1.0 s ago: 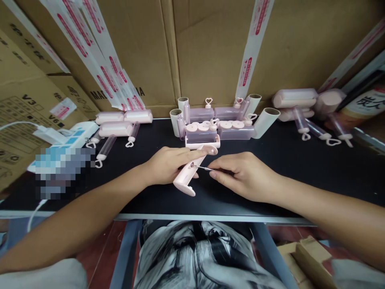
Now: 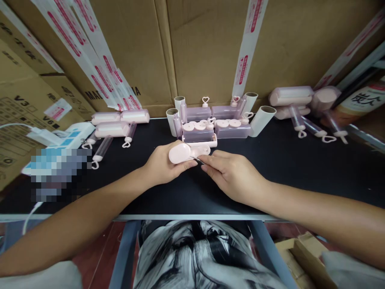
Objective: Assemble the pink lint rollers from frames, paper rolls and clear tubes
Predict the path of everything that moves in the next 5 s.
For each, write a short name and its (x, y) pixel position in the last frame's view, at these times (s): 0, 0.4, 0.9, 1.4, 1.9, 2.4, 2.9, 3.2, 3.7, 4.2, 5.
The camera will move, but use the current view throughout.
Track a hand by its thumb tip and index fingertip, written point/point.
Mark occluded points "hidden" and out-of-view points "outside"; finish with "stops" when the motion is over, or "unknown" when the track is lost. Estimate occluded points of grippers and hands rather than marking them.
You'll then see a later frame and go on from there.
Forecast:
pink lint roller frame: (189, 152) (186, 165) (185, 171) (181, 171) (179, 176) (182, 172) (184, 172) (186, 173) (191, 168) (186, 158) (187, 161)
clear-handled screwdriver: (202, 162) (206, 166) (203, 169) (199, 169) (195, 173) (196, 169) (200, 171) (203, 172) (207, 169) (213, 157) (216, 159)
left hand: (195, 164)/(190, 151) (187, 168)/(184, 165) (192, 151)/(182, 170) (189, 147)/(190, 158) (190, 147)/(183, 165) (194, 148)/(182, 161) (189, 168)/(189, 167) (190, 168)/(179, 176) (197, 164)/(182, 174) (189, 152)/(182, 164) (186, 154)/(184, 166)
right hand: (206, 165)/(196, 159) (213, 169)/(201, 164) (211, 173)/(204, 174) (206, 173)/(196, 170) (204, 176)/(196, 172) (205, 174)/(200, 174) (205, 173)/(200, 177) (209, 174)/(200, 176) (210, 171)/(203, 174) (222, 154)/(218, 153) (223, 161)/(213, 159)

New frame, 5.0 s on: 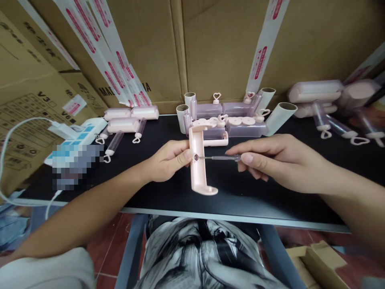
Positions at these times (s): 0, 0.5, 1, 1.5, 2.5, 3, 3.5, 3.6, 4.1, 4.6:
pink lint roller frame: (198, 159) (191, 156) (212, 175) (213, 170) (210, 171) (201, 162) (196, 169) (194, 171) (193, 168) (192, 164)
clear-handled screwdriver: (229, 158) (218, 161) (244, 190) (234, 184) (218, 173) (232, 198) (221, 171) (217, 171) (210, 170) (213, 167)
left hand: (198, 151)/(194, 163) (191, 141)/(184, 158) (211, 180)/(212, 174) (215, 173)/(207, 166) (211, 170)/(205, 168) (199, 155)/(197, 163) (199, 159)/(191, 168) (201, 161)/(191, 170) (201, 156)/(191, 167) (200, 146)/(188, 163)
right hand: (237, 160)/(225, 157) (223, 167)/(213, 166) (208, 175)/(210, 177) (205, 176)/(217, 185) (207, 176)/(216, 184) (216, 186)/(215, 184) (222, 176)/(214, 178) (223, 176)/(212, 179) (216, 175)/(210, 179) (219, 172)/(208, 171)

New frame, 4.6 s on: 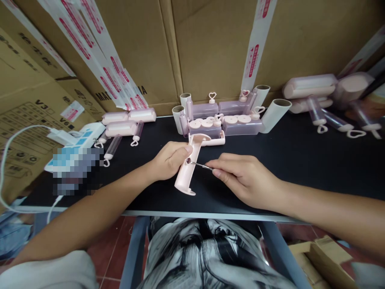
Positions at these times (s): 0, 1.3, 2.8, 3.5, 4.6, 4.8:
pink lint roller frame: (188, 165) (193, 163) (197, 168) (207, 160) (200, 151) (207, 163)
clear-handled screwdriver: (209, 167) (218, 164) (215, 168) hidden (238, 163) (238, 163)
clear purple tube: hidden hidden hidden (185, 157) (183, 159) (190, 166)
left hand: (195, 146)/(184, 164) (193, 177)/(199, 169) (199, 175)/(194, 173) (201, 164)/(197, 164) (199, 170)/(181, 168) (205, 179)/(188, 172)
right hand: (215, 171)/(204, 171) (222, 166)/(222, 175) (221, 171)/(218, 176) (215, 171)/(213, 174) (223, 158)/(218, 140) (218, 167)/(209, 153)

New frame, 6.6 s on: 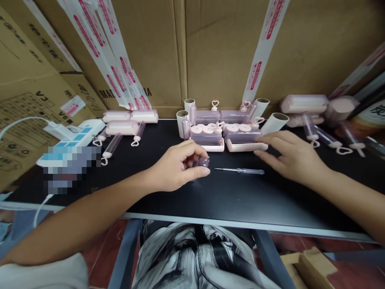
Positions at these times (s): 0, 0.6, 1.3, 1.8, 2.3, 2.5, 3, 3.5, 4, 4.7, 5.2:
clear-handled screwdriver: (241, 170) (241, 170) (241, 170) (239, 171) (313, 170) (296, 149) (285, 134) (285, 137) (285, 141) stops
clear purple tube: (200, 162) (220, 166) (275, 135) (280, 137) stops
left hand: (209, 172)/(206, 162) (218, 170)/(212, 166) (214, 176)/(210, 181) (208, 167)/(204, 171) (204, 162)/(199, 168) (204, 162)/(200, 168) (187, 140)/(183, 147) (113, 92)/(112, 100) (162, 127)/(161, 132) (169, 123)/(173, 113) (185, 126)/(188, 119)
right hand: (255, 154)/(252, 146) (224, 170)/(223, 166) (278, 131)/(280, 130) (250, 170)/(246, 161) (317, 179)/(326, 182) (299, 154)/(304, 160) (277, 134)/(287, 142) (272, 133)/(272, 138) (199, 192)/(203, 198) (202, 186)/(201, 189) (206, 177)/(205, 181)

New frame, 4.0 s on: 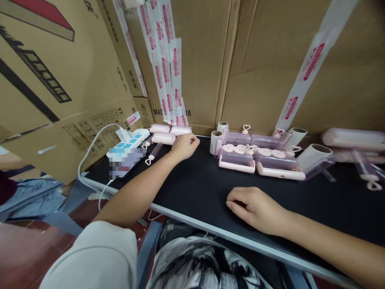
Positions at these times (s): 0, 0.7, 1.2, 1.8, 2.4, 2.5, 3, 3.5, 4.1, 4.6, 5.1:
clear purple tube: (218, 149) (218, 149) (221, 145) (225, 154) (235, 152) (238, 154) (241, 164) (239, 167) (233, 176) (232, 179) (226, 178)
pink heart-loop cap: (251, 149) (251, 149) (251, 149) (254, 147) (265, 158) (265, 160) (267, 167) (260, 171) (248, 180) (250, 181) (252, 181)
left hand: (198, 141)/(197, 144) (206, 138)/(210, 130) (219, 142)/(223, 137) (226, 141)/(220, 136) (223, 146)/(210, 142) (225, 148)/(212, 144) (228, 166)/(227, 159) (226, 169)/(227, 166) (223, 174)/(222, 177) (228, 180)/(224, 175) (221, 137)/(220, 125)
right hand: (228, 203)/(232, 211) (233, 198)/(231, 202) (238, 190)/(236, 195) (254, 151)/(251, 140) (269, 158)/(273, 158) (269, 164)/(275, 164) (264, 170)/(264, 161) (256, 173)/(250, 170) (247, 180)/(242, 180) (253, 177)/(248, 175) (239, 150)/(242, 149)

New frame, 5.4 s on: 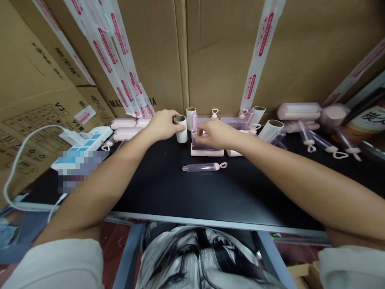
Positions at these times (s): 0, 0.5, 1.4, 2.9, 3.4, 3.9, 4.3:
white paper roll: (181, 129) (178, 142) (187, 148) (184, 150) (183, 148) (188, 157) (195, 155)
round pink end cap: (199, 133) (194, 128) (188, 128) hidden hidden (189, 138) (199, 134)
round pink end cap: hidden hidden (212, 134) (191, 156) (192, 153) (197, 169) (200, 171)
left hand: (185, 128)/(181, 121) (183, 150)/(185, 137) (191, 140)/(187, 129) (187, 131)/(187, 140) (186, 131)/(187, 141) (193, 135)/(191, 140) (200, 137)/(197, 138)
right hand: (198, 139)/(200, 138) (195, 133)/(199, 132) (215, 139)/(214, 131) (193, 165)/(188, 163) (196, 161)/(190, 159) (195, 179)/(193, 128) (199, 175)/(196, 142)

